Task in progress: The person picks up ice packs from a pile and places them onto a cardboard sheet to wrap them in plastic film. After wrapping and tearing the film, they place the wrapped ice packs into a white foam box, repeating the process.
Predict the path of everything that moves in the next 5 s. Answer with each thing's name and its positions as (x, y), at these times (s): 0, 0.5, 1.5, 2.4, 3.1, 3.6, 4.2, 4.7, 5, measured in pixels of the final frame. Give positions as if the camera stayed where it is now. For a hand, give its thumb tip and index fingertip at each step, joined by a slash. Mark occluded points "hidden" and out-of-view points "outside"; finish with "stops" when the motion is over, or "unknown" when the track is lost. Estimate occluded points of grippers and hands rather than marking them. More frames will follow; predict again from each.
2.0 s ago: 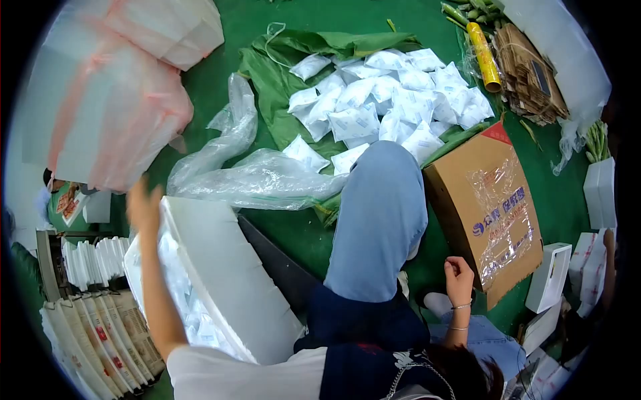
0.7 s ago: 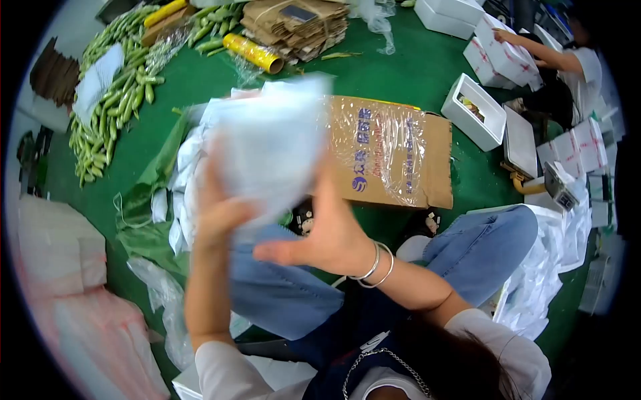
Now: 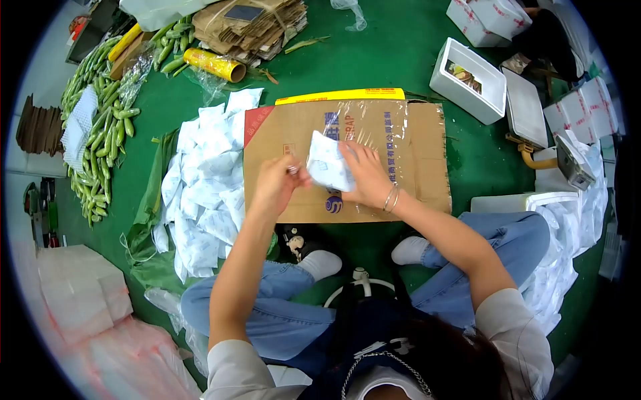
white ice pack: (330, 163) (353, 153) (348, 203) (345, 316) (324, 230) (337, 299) outside hidden hidden
clear plastic wrap from yellow roll: (353, 135) (344, 125) (345, 144) (341, 137) (342, 145) stops
left hand: (296, 157)/(302, 164) (337, 179)/(350, 140) (362, 184)/(350, 153) (368, 298)/(358, 309) (293, 220)/(276, 202) (330, 284)/(349, 271) outside (165, 298)/(156, 303) (210, 255)/(196, 256)
right hand: (346, 192)/(345, 146) (365, 195)/(384, 167) (373, 226)/(362, 199) (344, 195)/(345, 178) (351, 247)/(391, 200) (337, 310)/(344, 310) (121, 378)/(83, 347) (315, 197)/(310, 189) (355, 202)/(353, 198)

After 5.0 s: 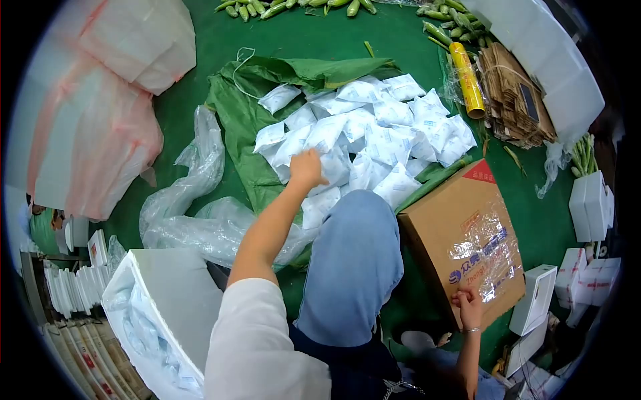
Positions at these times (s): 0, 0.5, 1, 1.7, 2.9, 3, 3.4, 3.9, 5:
white ice pack: (297, 152) (502, 141) (502, 245) (496, 262) (489, 292) (486, 282) (448, 301) (383, 393) (420, 382)
clear plastic wrap from yellow roll: (485, 250) (485, 250) (474, 242) (498, 241) (499, 253) (498, 245) (480, 257) (487, 251) (481, 252)
left hand: (326, 178)/(312, 162) (517, 208)/(508, 168) (453, 261)/(446, 242) (478, 261)/(508, 261) (490, 297)/(502, 282) (494, 282)/(499, 266) (471, 288)/(463, 286) (383, 390)/(361, 377) (410, 348)/(422, 344)
right hand: (461, 292)/(460, 287) (469, 256)/(525, 223) (495, 272)/(525, 262) (498, 276)/(507, 261) (505, 288)/(491, 275) (504, 266)/(487, 259) (480, 280)/(466, 268) (456, 286)/(468, 265) outside/(419, 392)

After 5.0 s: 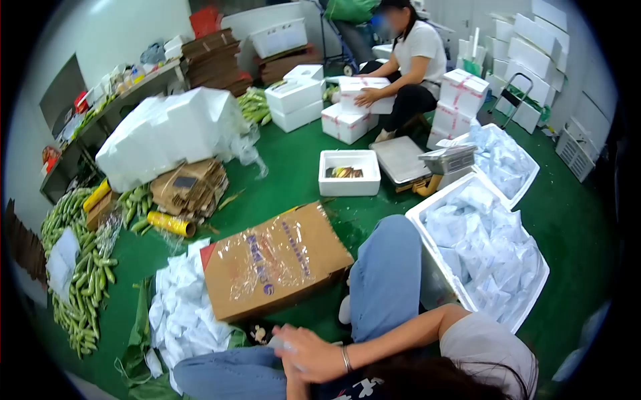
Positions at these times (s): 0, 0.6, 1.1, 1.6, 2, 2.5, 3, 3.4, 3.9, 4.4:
white ice pack: (281, 345) (313, 345) (305, 363) outside outside outside hidden hidden hidden hidden
left hand: (279, 343)/(290, 329) (309, 343)/(300, 340) (282, 376)/(280, 370) outside outside outside unknown
right hand: (289, 366)/(281, 350) (301, 305)/(304, 321) (252, 354)/(244, 359) outside outside outside outside (201, 383)/(194, 381) (201, 393)/(205, 394) (217, 379)/(217, 379)

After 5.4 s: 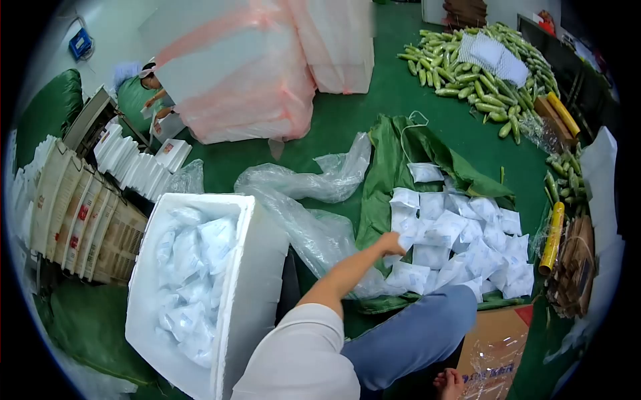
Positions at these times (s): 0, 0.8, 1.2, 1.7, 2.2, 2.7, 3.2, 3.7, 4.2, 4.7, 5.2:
white ice pack: (403, 236) outside outside (438, 397) outside outside (500, 378) (494, 381) (484, 378) (494, 390) (481, 394)
clear plastic wrap from yellow roll: (495, 365) (495, 365) (495, 365) (495, 365) (495, 365) (495, 365) (497, 363) (499, 366) (501, 378) (508, 382) (502, 399)
left hand: (405, 253)/(399, 240) outside outside outside/(434, 392) outside (459, 370)/(466, 356) (470, 349)/(475, 335) (486, 345)/(485, 336) (502, 369)/(499, 368) (494, 375)/(504, 386) (485, 399)/(488, 389)
right hand: (453, 370)/(447, 371) outside outside outside/(432, 391) outside outside (477, 390)/(505, 391) (471, 392)/(500, 392) (468, 391)/(497, 381) (462, 396)/outside outside

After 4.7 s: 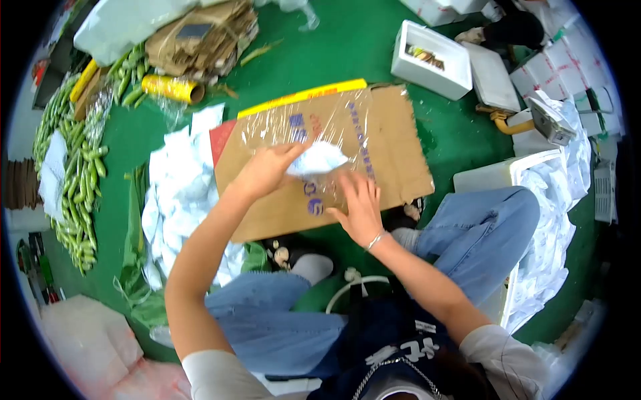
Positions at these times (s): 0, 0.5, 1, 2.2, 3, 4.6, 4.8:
white ice pack: (319, 160) (317, 206) (321, 209) (322, 348) (335, 364) hidden hidden
clear plastic wrap from yellow roll: (309, 130) (332, 140) (329, 145) (298, 195) (298, 195) (297, 157) (304, 145)
left hand: (293, 177)/(310, 145) (324, 196)/(314, 182) (332, 184)/(326, 159) (332, 298)/(359, 292) (338, 333)/(365, 324) (162, 238)/(159, 238) (138, 251)/(139, 241)
right hand: (336, 209)/(344, 176) (339, 180)/(334, 175) (346, 224)/(333, 200) (321, 388)/(297, 364) (315, 390)/(299, 387) (298, 232)/(291, 218) (212, 244)/(205, 191)

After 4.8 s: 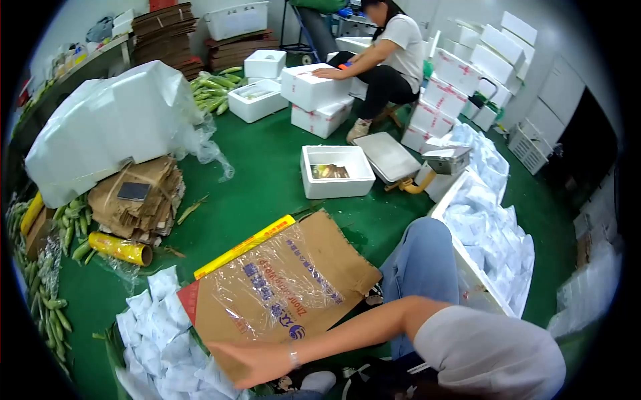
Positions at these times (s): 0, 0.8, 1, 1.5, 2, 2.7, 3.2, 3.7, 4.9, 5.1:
white ice pack: hidden (274, 283) (273, 287) (277, 284) (286, 281) (300, 325) (295, 313) (360, 370) outside hidden
clear plastic wrap from yellow roll: (275, 285) (257, 287) (258, 285) (265, 267) (280, 260) (277, 282) (271, 280) stops
left hand: outside/(149, 396) (261, 335)/(240, 340) (249, 332)/(251, 342) (280, 302)/(269, 276) (281, 302)/(272, 275) (301, 310)/(279, 297) (290, 294)/(289, 297) (345, 357)/(375, 362) outside unknown
right hand: (235, 381)/(210, 342) (301, 293)/(275, 267) (300, 298)/(275, 272) (300, 293)/(271, 276) (328, 237)/(327, 236) (330, 324)/(310, 307) (270, 287)/(266, 291) (346, 331)/(340, 343) outside unknown

